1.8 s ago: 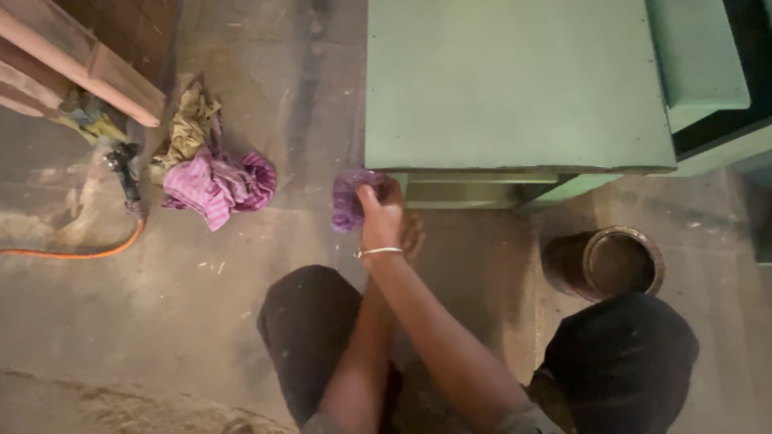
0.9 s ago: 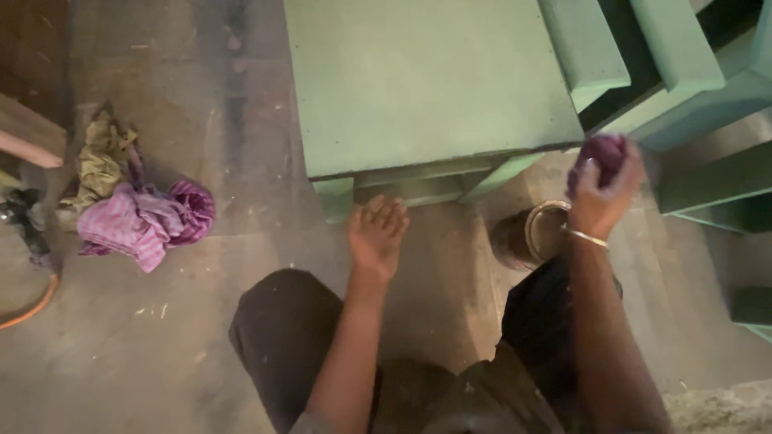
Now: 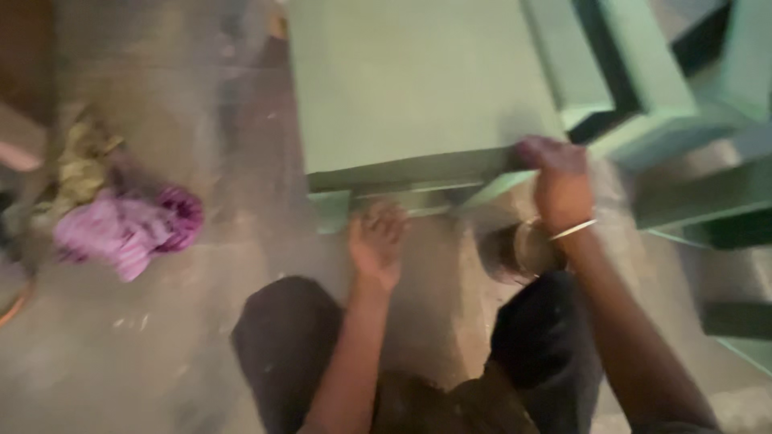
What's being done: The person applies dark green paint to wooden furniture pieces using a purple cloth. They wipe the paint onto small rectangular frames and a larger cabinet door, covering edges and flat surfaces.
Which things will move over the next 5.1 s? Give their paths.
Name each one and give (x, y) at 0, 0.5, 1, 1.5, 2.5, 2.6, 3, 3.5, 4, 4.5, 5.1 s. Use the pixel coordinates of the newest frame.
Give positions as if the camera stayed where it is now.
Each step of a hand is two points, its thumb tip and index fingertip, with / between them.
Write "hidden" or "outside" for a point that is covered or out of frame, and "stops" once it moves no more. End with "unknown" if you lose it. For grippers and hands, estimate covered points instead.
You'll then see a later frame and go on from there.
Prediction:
small purple cloth: (539, 152) (344, 51) (334, 97) (366, 157) (359, 196) (342, 184) (317, 199) (293, 47) (293, 4) (295, 59) (325, 1)
pink striped cloth bundle: (128, 231) (128, 231) (128, 231) (126, 204) (85, 203) (66, 212) (75, 231) (49, 244) stops
left hand: (355, 212)/(381, 202) (352, 212)/(372, 199) (343, 210)/(347, 193) (193, 194)/(158, 180) (62, 215)/(42, 209) (43, 209)/(3, 204) (131, 162)/(64, 141) (218, 158)/(212, 132) (233, 134)/(250, 117) (235, 134)/(259, 116) (261, 126)/(278, 111)
right hand: (541, 158)/(519, 141) (366, 50)/(331, 43) (355, 98)/(327, 98) (398, 164)/(365, 147) (378, 215)/(357, 202) (371, 197)/(344, 189) (348, 198)/(312, 191) (324, 63)/(287, 41) (314, 18)/(285, 5) (322, 74)/(282, 50) (324, 12)/outside

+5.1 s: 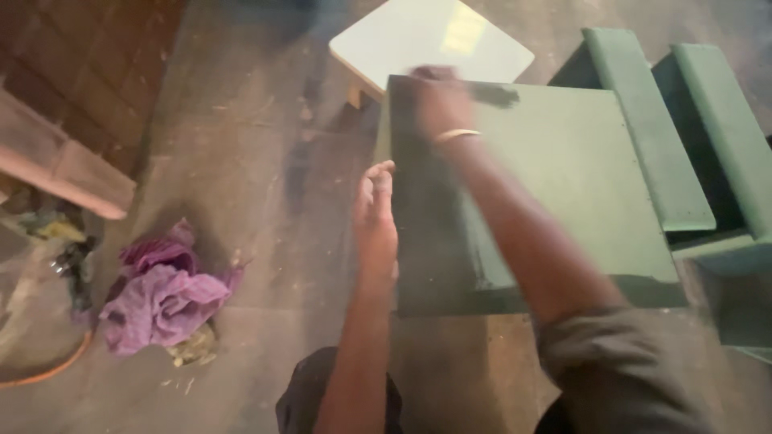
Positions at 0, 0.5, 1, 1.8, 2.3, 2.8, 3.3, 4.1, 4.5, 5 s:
small purple cloth: (425, 77) (603, 80) (575, 83) (631, 93) (675, 312) (595, 368) (642, 386) (651, 240) (628, 76) (614, 231)
left hand: (380, 173)/(390, 162) (407, 183)/(402, 166) (438, 174)/(427, 153) (571, 187)/(574, 163) (610, 192)/(613, 165) (631, 200)/(638, 163) (622, 191)/(627, 157) (601, 177)/(618, 150) (599, 175)/(621, 136) (597, 160)/(616, 121)
right hand: (424, 85)/(409, 73) (593, 79)/(586, 74) (576, 89)/(562, 77) (654, 99)/(630, 82) (679, 346)/(682, 311) (594, 354)/(596, 335) (665, 384)/(648, 367) (661, 266)/(641, 236) (644, 90)/(626, 70) (641, 261)/(620, 230)

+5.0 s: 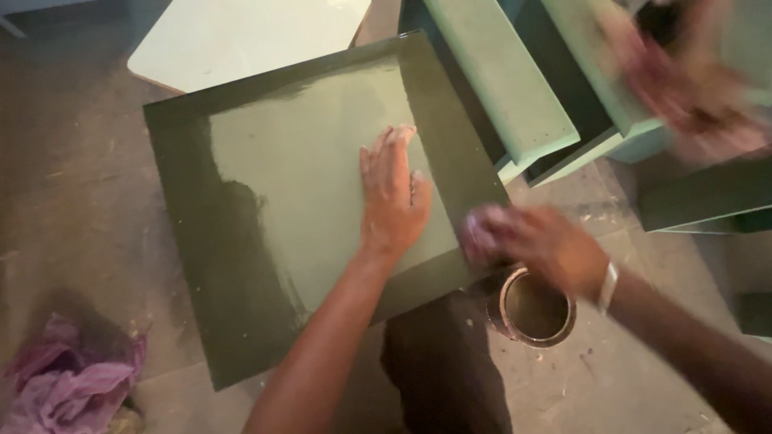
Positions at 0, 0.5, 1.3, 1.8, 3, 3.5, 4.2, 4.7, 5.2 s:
small purple cloth: (481, 235) (407, 84) (439, 136) (421, 174) (458, 335) (331, 123) (332, 142) (355, 277) (371, 388)
left hand: (415, 178)/(409, 130) (413, 160)/(396, 114) (395, 204)/(374, 161) (388, 213)/(363, 179) (340, 195)/(317, 151) (328, 193)/(285, 158) (314, 305)/(273, 275) (297, 311)/(266, 278) (227, 337)/(234, 286)
right hand: (521, 257)/(484, 234) (441, 108)/(399, 97) (457, 159)/(431, 142) (434, 179)/(405, 165) (494, 352)/(454, 344) (344, 125)/(324, 124) (350, 144)/(329, 147) (384, 270)/(352, 276) (395, 391)/(351, 388)

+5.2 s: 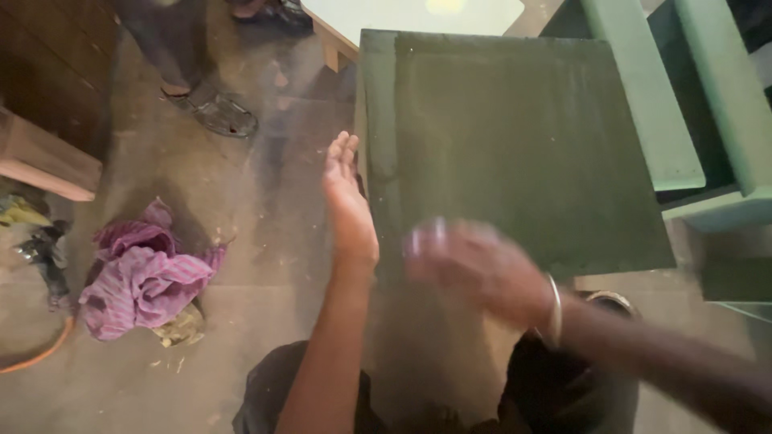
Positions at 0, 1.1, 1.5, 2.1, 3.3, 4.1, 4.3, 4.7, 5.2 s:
small purple cloth: (426, 245) (557, 277) (440, 307) (625, 177) (607, 114) (553, 200) (430, 274) (616, 268) (637, 364)
left hand: (333, 163)/(343, 134) (353, 191)/(347, 161) (335, 172)/(351, 152) (418, 200)/(415, 166) (404, 341)/(440, 303) (387, 328)/(409, 275) (352, 283)/(370, 231) (398, 285)/(391, 255) (512, 379)/(513, 372)
right hand: (440, 257)/(413, 236) (575, 289)/(557, 291) (442, 346)/(432, 328) (651, 194)/(623, 171) (609, 118)/(604, 102) (571, 220)/(543, 195) (433, 302)/(406, 275) (634, 294)/(611, 261) (641, 372)/(653, 353)

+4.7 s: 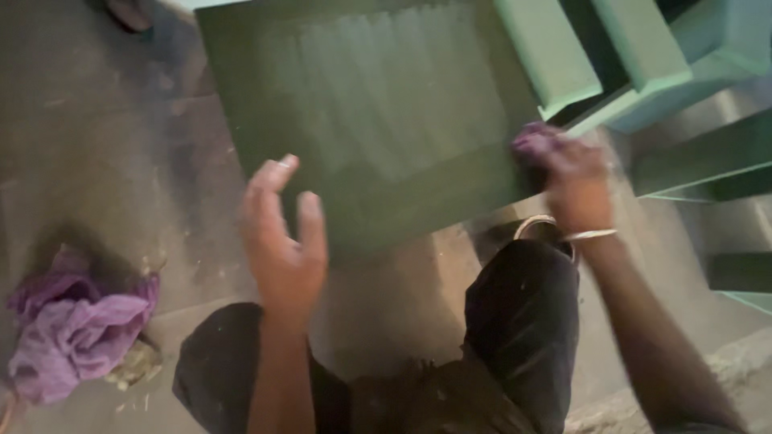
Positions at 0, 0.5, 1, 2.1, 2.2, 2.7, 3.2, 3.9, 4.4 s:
small purple cloth: (536, 145) (582, 245) hidden (594, 259) (595, 251) (571, 241) (571, 250) (552, 269) (585, 298)
green wooden cabinet: (374, 121) (374, 121) (374, 121) (388, 151) (395, 146) (405, 150) (385, 124) (399, 102) (391, 79)
open paint can: (534, 235) (534, 235) (534, 235) (600, 239) (585, 245) (565, 240) (566, 257) (555, 238) (555, 238)
left hand: (306, 201)/(290, 169) (462, 280)/(464, 275) (397, 207)/(423, 183) (410, 155)/(439, 145) (411, 149)/(441, 140) (399, 79)/(430, 74) (357, 4)/(380, 7) (452, 124)/(455, 89) (447, 115)/(451, 67)
right hand: (555, 166)/(529, 138) (585, 251)/(594, 232) (563, 263)/(566, 253) (592, 229)/(596, 212) (591, 219)/(591, 223) (566, 242)/(569, 234) (562, 249)/(565, 237) (547, 270)/(546, 267) (605, 292)/(595, 279)

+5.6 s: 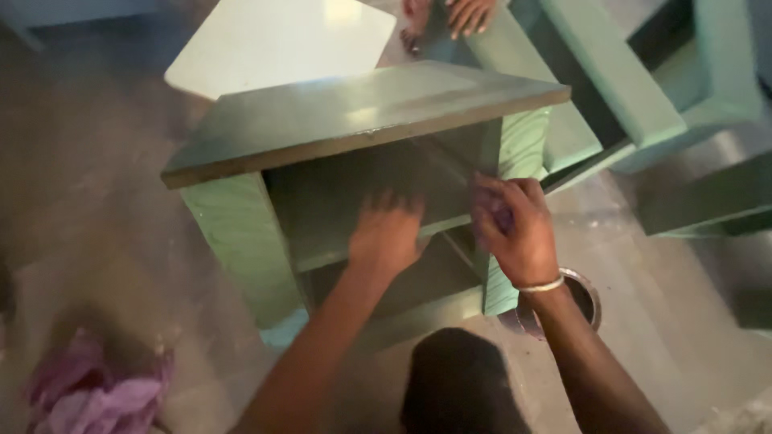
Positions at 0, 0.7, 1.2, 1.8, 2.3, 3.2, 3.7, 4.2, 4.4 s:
small purple cloth: (497, 213) (499, 147) (488, 162) (495, 188) (455, 149) (456, 156) (463, 217) (466, 248) (454, 222)
green wooden cabinet: (368, 199) (353, 198) (363, 191) (356, 193) (348, 197) (337, 216) (333, 215) stops
left hand: (428, 245)/(417, 200) (421, 238)/(414, 210) (432, 235)/(421, 217) (430, 236)/(423, 209) (422, 226)/(417, 201) (398, 219)/(399, 199) (398, 218)/(396, 190) (398, 225)/(392, 192) (399, 221)/(392, 197)
right hand: (486, 213)/(486, 182) (489, 152)/(510, 141) (486, 141)/(501, 138) (488, 178)/(502, 167) (447, 166)/(450, 150) (447, 157)/(463, 154) (472, 215)/(481, 207) (453, 229)/(460, 225) (449, 222)/(457, 218)

